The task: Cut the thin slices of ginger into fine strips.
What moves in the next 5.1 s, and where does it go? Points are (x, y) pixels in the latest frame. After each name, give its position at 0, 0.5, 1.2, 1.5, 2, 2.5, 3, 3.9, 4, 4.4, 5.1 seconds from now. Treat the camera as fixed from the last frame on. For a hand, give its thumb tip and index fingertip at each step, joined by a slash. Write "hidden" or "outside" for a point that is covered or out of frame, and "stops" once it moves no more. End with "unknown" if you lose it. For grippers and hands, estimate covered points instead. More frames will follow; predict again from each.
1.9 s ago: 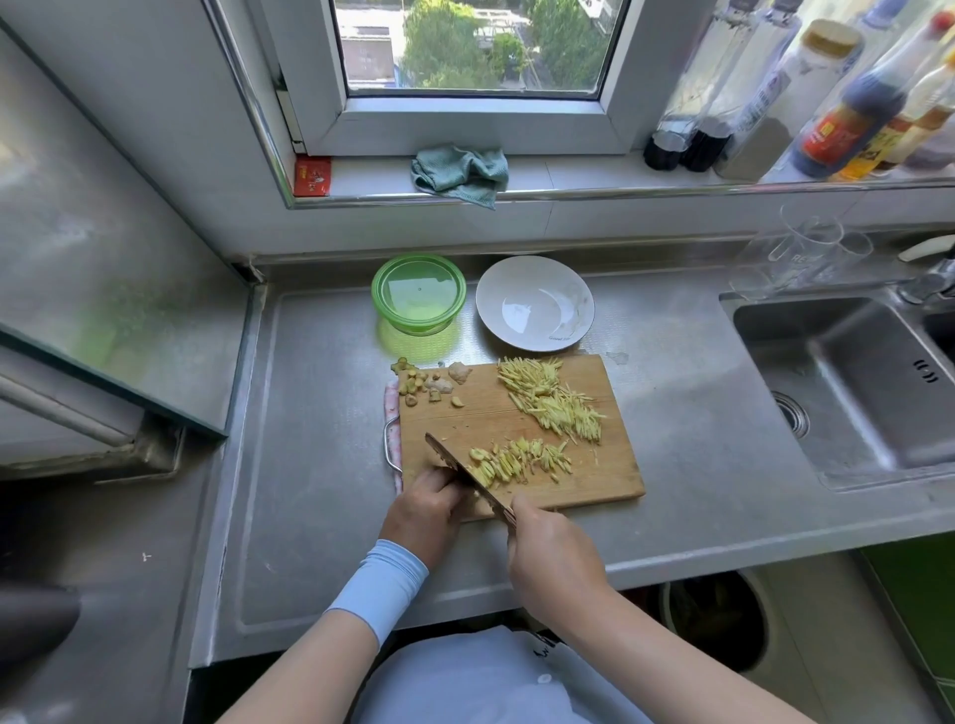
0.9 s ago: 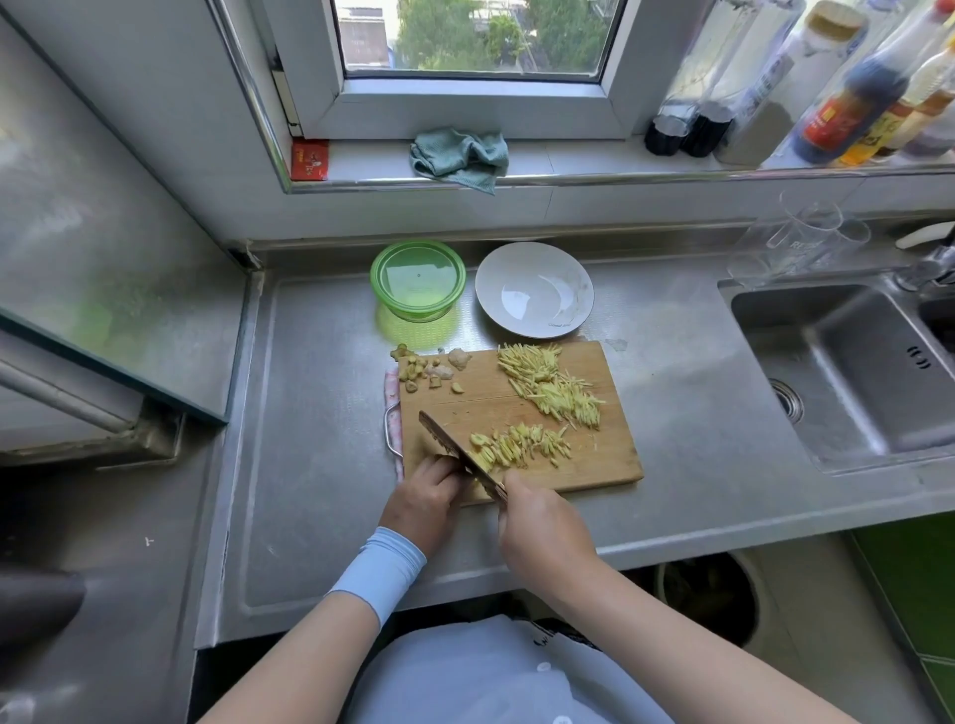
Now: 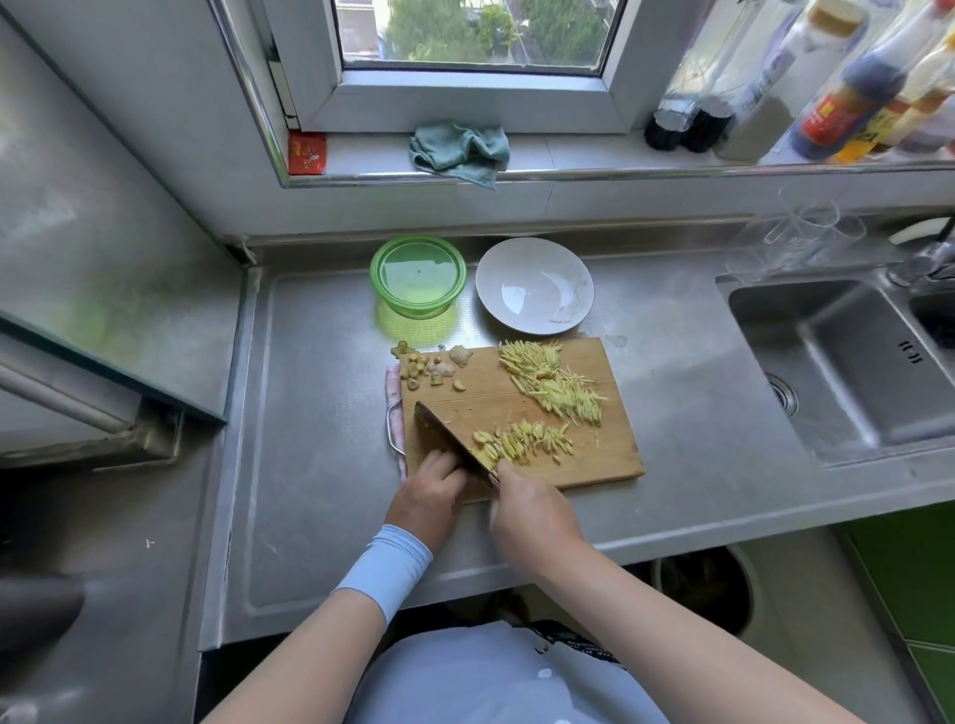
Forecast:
dark-bladed cleaver: (460, 446) (460, 449) (467, 457) (463, 455) (463, 458) (467, 465) (495, 431) (547, 413) (553, 437) (567, 386) (493, 450)
small pile of ginger strips: (525, 442) (525, 442) (525, 442) (525, 442) (525, 442) (525, 442) (538, 438) (565, 394) stops
left hand: (459, 487)/(464, 480) (462, 477)/(464, 479) (459, 482)/(461, 480) (457, 485)/(460, 486) (453, 494)/(459, 487) (462, 483)/(461, 489) (467, 469)/(468, 470) (455, 426)/(460, 419) (454, 426)/(459, 419) (461, 410)/(465, 396) (428, 399)/(437, 389)
right hand: (505, 492)/(502, 492) (503, 497)/(500, 493) (510, 503)/(505, 493) (505, 503)/(505, 501) (504, 503)/(504, 495) (509, 507)/(508, 508) (525, 472)/(530, 484) (597, 432)/(603, 438) (610, 446)/(615, 452) (621, 393)/(634, 401) (539, 466)/(538, 447)

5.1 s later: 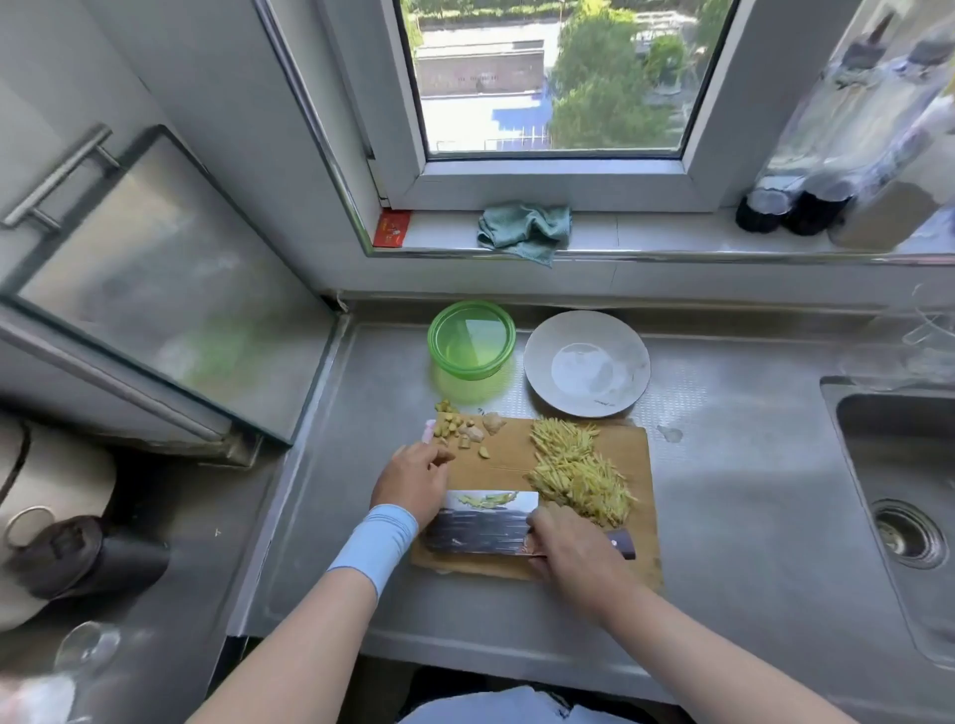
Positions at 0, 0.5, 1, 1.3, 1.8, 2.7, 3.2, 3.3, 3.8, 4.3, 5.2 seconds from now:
thin ginger slices: (491, 424) (491, 424) (471, 431) (472, 435) (478, 447) (498, 414) (519, 449) (517, 449) (512, 439) (475, 463) (386, 527)
left hand: (441, 465)/(453, 456) (439, 418)/(447, 412) (434, 428)/(440, 415) (434, 434)/(442, 414) (454, 434)/(455, 423) (492, 434)/(488, 435) (485, 429)/(498, 421) (486, 430)/(491, 418) (491, 439)/(496, 431) (466, 453)/(468, 450) (378, 521)/(376, 519)
right hand: (534, 558)/(538, 537) (484, 464)/(485, 452) (453, 424)/(474, 426) (465, 429)/(480, 427) (467, 436)/(489, 431) (499, 411)/(499, 408) (513, 451)/(513, 438) (511, 449)/(511, 436) (506, 441)/(507, 429) (468, 463)/(481, 461) (546, 553)/(514, 492)

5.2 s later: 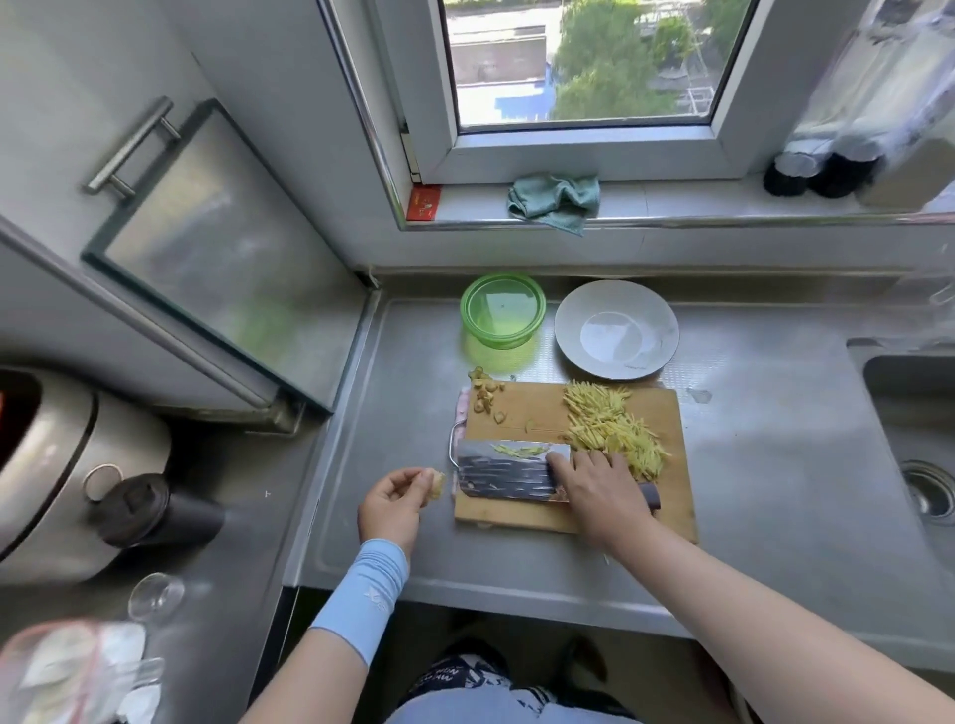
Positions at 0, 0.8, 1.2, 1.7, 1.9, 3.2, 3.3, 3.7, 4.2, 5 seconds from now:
dark-bladed cleaver: (528, 472) (542, 453) (534, 452) (533, 450) (532, 452) (517, 467) (508, 461) (509, 460) (516, 467) (514, 469)
thin ginger slices: (434, 484) (494, 472) (492, 477) (501, 470) (490, 475) hidden hidden hidden hidden hidden
left hand: (427, 477)/(425, 475) (481, 455)/(476, 448) (493, 478)/(496, 476) (506, 475)/(496, 470) (491, 478)/(489, 475) (500, 474)/(515, 476) (499, 473)/(514, 476) (495, 477)/(510, 480) (496, 485)/(514, 478) (497, 472)/(514, 471)
right hand: (588, 505)/(555, 450) (572, 482)/(560, 471) (561, 480)/(551, 471) (563, 476)/(553, 468) (563, 480)/(553, 474) (573, 506)/(547, 478) (565, 499)/(537, 473) (572, 498)/(543, 476) (577, 503)/(553, 481) (568, 504)/(557, 497)

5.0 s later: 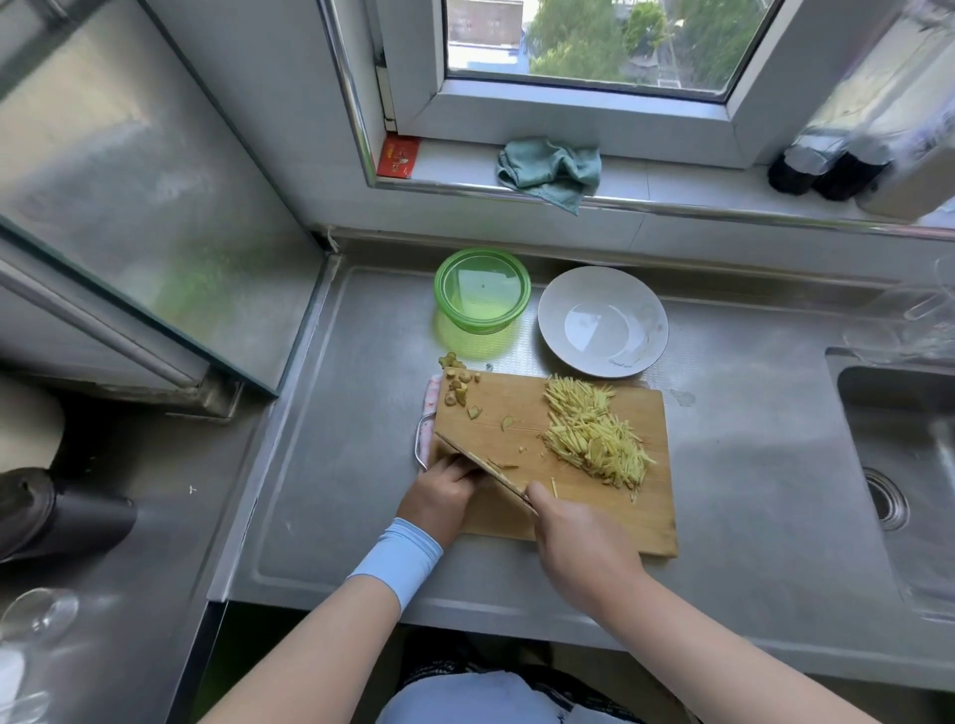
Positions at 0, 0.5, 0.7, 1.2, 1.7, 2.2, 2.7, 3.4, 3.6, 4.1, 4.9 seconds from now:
right hand: (550, 516)/(539, 510) (541, 510)/(523, 496) (554, 521)/(544, 516) (552, 519)/(533, 506) (539, 509)/(519, 492) (545, 519)/(537, 513) (550, 524)/(538, 512) (542, 521)/(538, 519) (539, 519)/(535, 517) (532, 516)/(528, 514) (549, 527)/(544, 528)

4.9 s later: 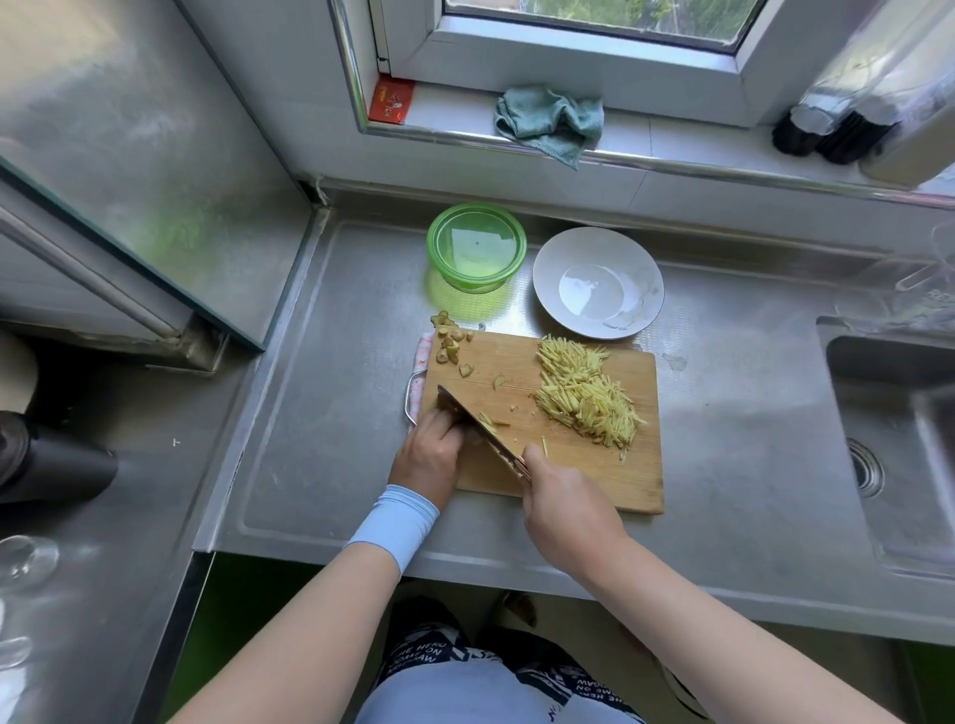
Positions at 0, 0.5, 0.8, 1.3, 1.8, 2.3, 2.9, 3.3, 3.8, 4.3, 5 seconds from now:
dark-bladed cleaver: (483, 431) (469, 414) (482, 433) (473, 428) (469, 426) (468, 427) (461, 418) (467, 420) (554, 386) (551, 388) (584, 367)
thin ginger slices: (486, 424) (487, 425) (485, 424) (487, 425) (486, 424) (487, 425) (487, 425) (486, 425) (534, 425) (536, 413) (539, 398)
left hand: (454, 433)/(462, 435) (455, 433)/(458, 436) (448, 440)/(458, 436) (449, 449)/(458, 441) (449, 447)/(464, 434) (448, 439)/(460, 439) (444, 445)/(457, 442) (448, 447)/(457, 444) (506, 421)/(511, 416) (457, 385)/(468, 371) (494, 360)/(498, 363)
right hand: (538, 479)/(534, 480) (519, 462)/(515, 460) (535, 479)/(529, 476) (531, 478)/(523, 469) (525, 472)/(523, 472) (521, 471)/(519, 473) (511, 466)/(512, 463) (511, 465)/(513, 466) (576, 428)/(580, 443) (563, 433)/(562, 454) (596, 421)/(591, 440)

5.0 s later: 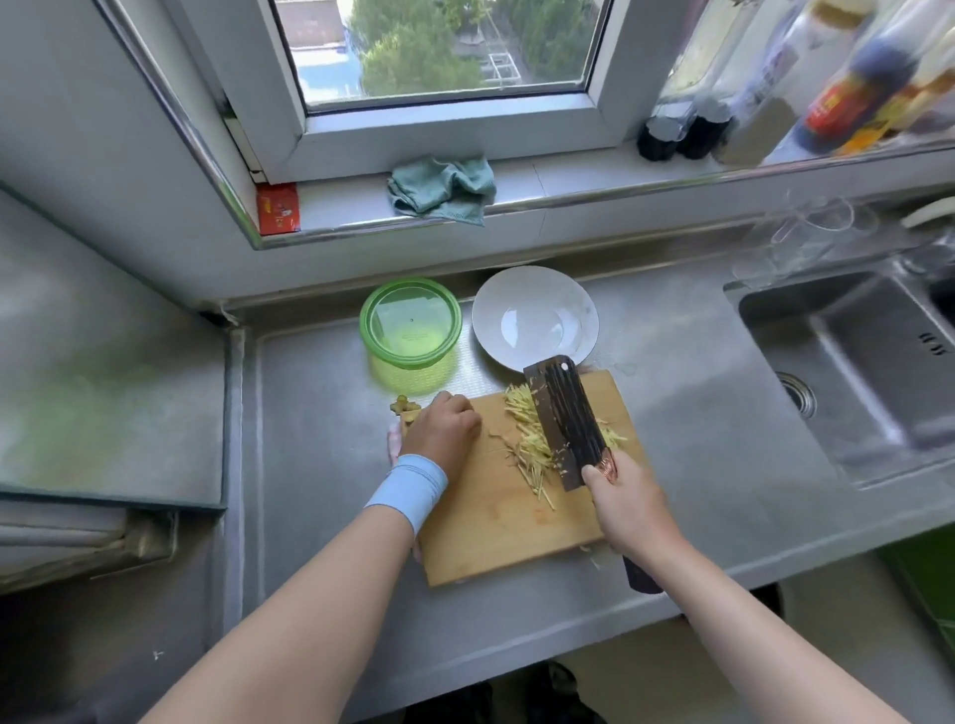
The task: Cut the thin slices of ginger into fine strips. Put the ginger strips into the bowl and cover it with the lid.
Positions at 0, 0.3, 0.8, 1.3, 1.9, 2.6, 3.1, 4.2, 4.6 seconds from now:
dark-bladed cleaver: (569, 427) (557, 427) (524, 452) (484, 428) stops
round green lid: (410, 319) (410, 319) (410, 319) (410, 319) (410, 319) (410, 319) (414, 320) (410, 301) (373, 288)
small ginger scraps: (404, 408) (404, 408) (404, 408) (408, 412) (401, 419) (417, 431) stops
left hand: (469, 428)/(474, 429) (488, 447)/(495, 441) (434, 448)/(437, 447) (392, 415)/(422, 390) (389, 419)/(398, 407) (438, 443)/(430, 428) (363, 334)/(367, 323) (374, 358)/(369, 325) (326, 330)/(304, 291)
right hand: (591, 464)/(593, 484) (581, 465)/(588, 488) (550, 482)/(557, 512) (510, 492)/(513, 445) (450, 436)/(436, 414) (453, 345)/(440, 333) (427, 370)/(419, 343) (402, 335)/(413, 327) (413, 269)/(403, 261)

